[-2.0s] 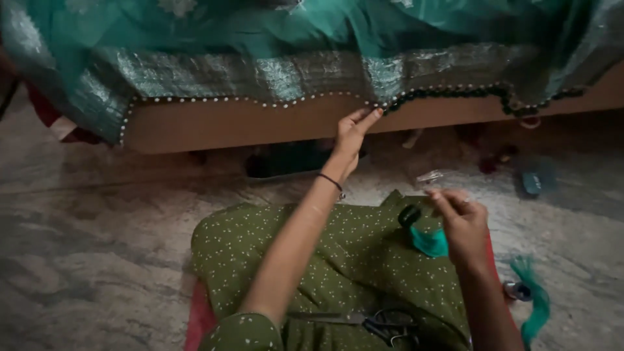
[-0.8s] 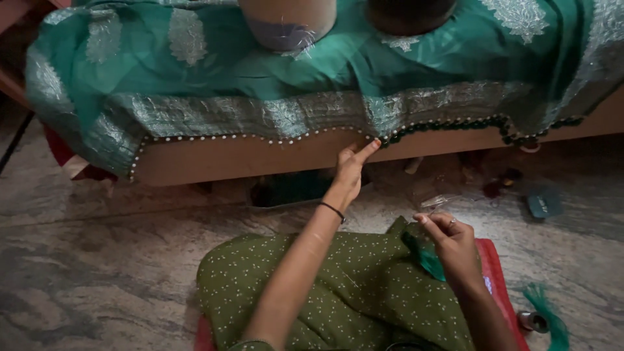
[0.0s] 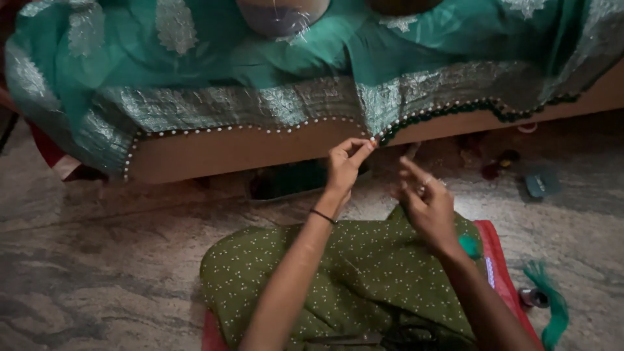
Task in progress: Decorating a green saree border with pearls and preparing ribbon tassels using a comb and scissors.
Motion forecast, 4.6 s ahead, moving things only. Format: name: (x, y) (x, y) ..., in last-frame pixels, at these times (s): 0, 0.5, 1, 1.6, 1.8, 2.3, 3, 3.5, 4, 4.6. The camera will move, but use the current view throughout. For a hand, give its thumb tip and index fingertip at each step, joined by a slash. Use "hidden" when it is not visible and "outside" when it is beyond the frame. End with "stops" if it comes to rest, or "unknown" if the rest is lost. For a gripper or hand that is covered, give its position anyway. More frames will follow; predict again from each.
green saree with pearl-trimmed silver border: (304, 62) (316, 58) (320, 60) (322, 58) (323, 59) (324, 58) (328, 61) (323, 62) stops
needle with green thread strands: (406, 199) (386, 170) (386, 177) (382, 171) (381, 178) (382, 170) (398, 149) (392, 172) (378, 184) (388, 182)
left hand: (371, 146)/(373, 144) (370, 155)/(374, 153) (371, 158)/(374, 156) (371, 158)/(375, 155) (370, 157)/(374, 155) (370, 157)/(374, 155) (381, 159)/(374, 154) (386, 162)/(391, 151) (383, 147)/(392, 145) (379, 154)/(396, 142)
right hand: (404, 181)/(402, 164) (391, 163)/(389, 156) (389, 157)/(385, 150) (386, 156)/(383, 152) (386, 156)/(383, 152) (385, 156)/(382, 152) (389, 155)/(385, 150) (396, 153)/(395, 148) (397, 132)/(395, 129) (397, 129)/(396, 125)

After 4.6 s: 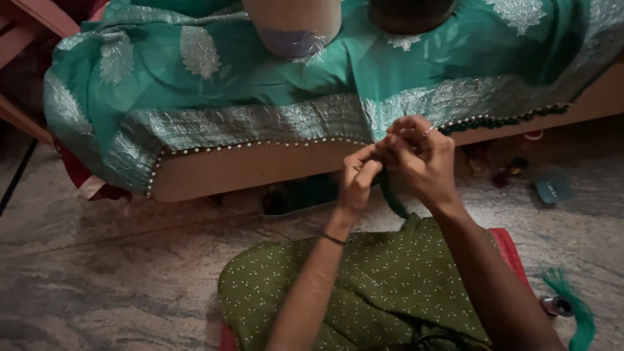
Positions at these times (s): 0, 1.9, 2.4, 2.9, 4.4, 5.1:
green saree with pearl-trimmed silver border: (321, 80) (323, 71) (329, 70) (316, 80) (320, 74) (320, 74)
needle with green thread strands: (387, 187) (405, 82) (468, 131) (547, 192) (395, 186) (394, 173)
left hand: (378, 161)/(393, 149) (385, 150)/(397, 153) (396, 159)/(400, 155) (382, 155)/(385, 155) (373, 167)/(371, 165) (380, 169)/(378, 166)

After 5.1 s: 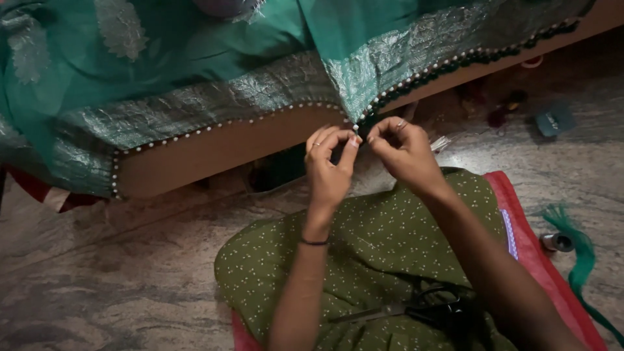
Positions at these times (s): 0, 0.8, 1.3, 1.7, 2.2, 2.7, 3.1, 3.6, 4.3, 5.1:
needle with green thread strands: (371, 142) (371, 169) (374, 168) (375, 145) (372, 174) (375, 178) (368, 173) (370, 166) (363, 165) (375, 131)
left hand: (355, 141)/(352, 138) (352, 140)/(349, 137) (354, 131)/(348, 124) (350, 130)/(348, 132) (346, 142)/(345, 139) (345, 144)/(344, 144) (345, 145)/(343, 142) (349, 136)/(348, 132) (349, 141)/(349, 141) (349, 139)/(348, 140)
right hand: (374, 139)/(372, 140) (362, 135)/(358, 129) (363, 135)/(360, 134) (363, 135)/(360, 126) (360, 138)/(358, 131) (362, 141)/(362, 136) (360, 137)/(355, 136) (361, 127)/(357, 130) (364, 140)/(365, 127) (395, 135)/(382, 124)

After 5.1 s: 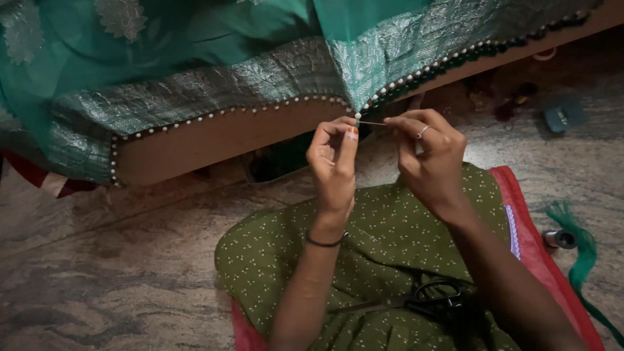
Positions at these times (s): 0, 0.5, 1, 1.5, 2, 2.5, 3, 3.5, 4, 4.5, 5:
needle with green thread strands: (380, 124) (378, 124) (372, 126) (378, 123) (391, 106) (377, 106) (378, 110) (386, 145) (388, 114) (394, 148) (386, 142)
left hand: (353, 131)/(351, 132) (350, 132)/(350, 135) (352, 131)/(352, 133) (353, 132)/(352, 132) (357, 131)/(353, 132) (365, 131)/(360, 127) (369, 132)/(365, 131) (365, 132)/(360, 132) (367, 133)/(362, 134) (374, 135)/(371, 133) (375, 133)/(372, 133)
right hand: (401, 128)/(388, 117) (402, 130)/(389, 116) (397, 131)/(382, 117) (401, 125)/(389, 116) (393, 123)/(394, 110) (376, 126)/(373, 123) (380, 126)/(379, 126) (380, 128)/(375, 124) (388, 130)/(384, 128) (397, 128)/(394, 132) (385, 123)/(383, 126)

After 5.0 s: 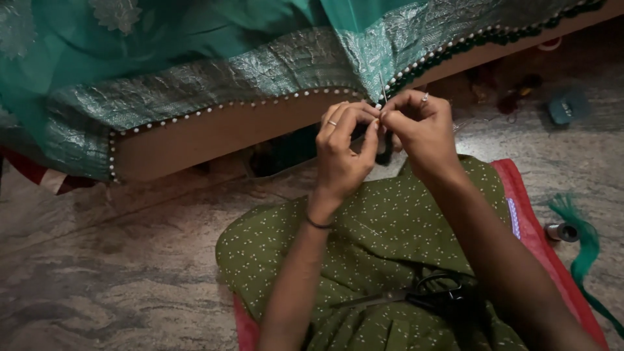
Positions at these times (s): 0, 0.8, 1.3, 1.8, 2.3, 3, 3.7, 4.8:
needle with green thread strands: (385, 132) (393, 131) (384, 104) (384, 100) (381, 99) (384, 91) (382, 99) (373, 108)
left hand: (374, 122)/(371, 122) (364, 114)/(361, 111) (370, 117)/(366, 116) (371, 112)/(372, 111) (369, 109)/(373, 108) (362, 111)/(367, 111) (369, 111)/(374, 110) (352, 116)/(356, 117)
right hand: (385, 113)/(383, 116) (399, 102)/(393, 103) (382, 112)/(380, 112) (384, 110)/(384, 109) (382, 105)/(380, 105) (382, 106)/(382, 106) (382, 110)/(382, 106) (385, 110)/(384, 98)

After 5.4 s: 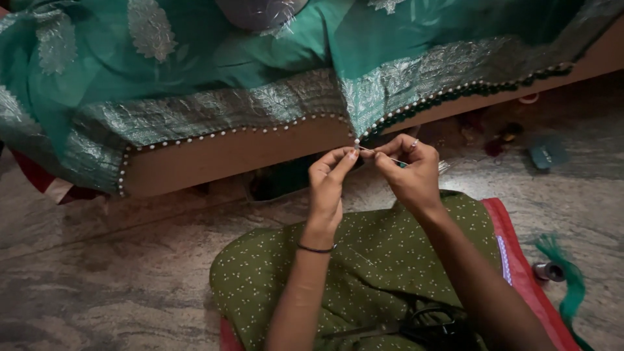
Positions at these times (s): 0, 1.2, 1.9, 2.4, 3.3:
needle with green thread strands: (388, 159) (379, 155) (372, 170) (382, 180) (363, 175)
left hand: (352, 154)/(358, 153) (354, 156)/(357, 155) (364, 159)/(355, 143) (367, 151)/(371, 140) (361, 145)/(374, 145)
right hand: (379, 154)/(378, 156) (374, 152)/(372, 151) (379, 151)/(378, 147) (377, 137)/(376, 129) (372, 126)/(373, 123)

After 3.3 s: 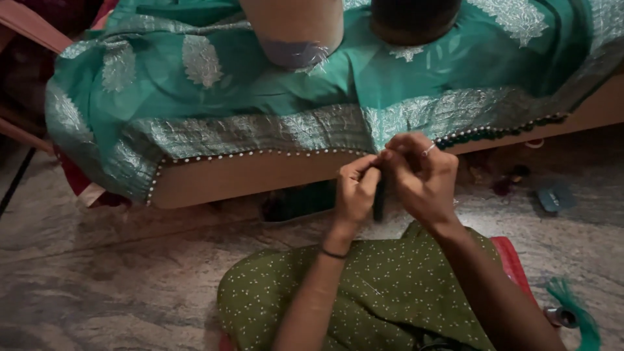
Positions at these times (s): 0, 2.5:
needle with green thread strands: (379, 193) (392, 100)
right hand: (390, 150)/(390, 147) (529, 78)/(518, 90)

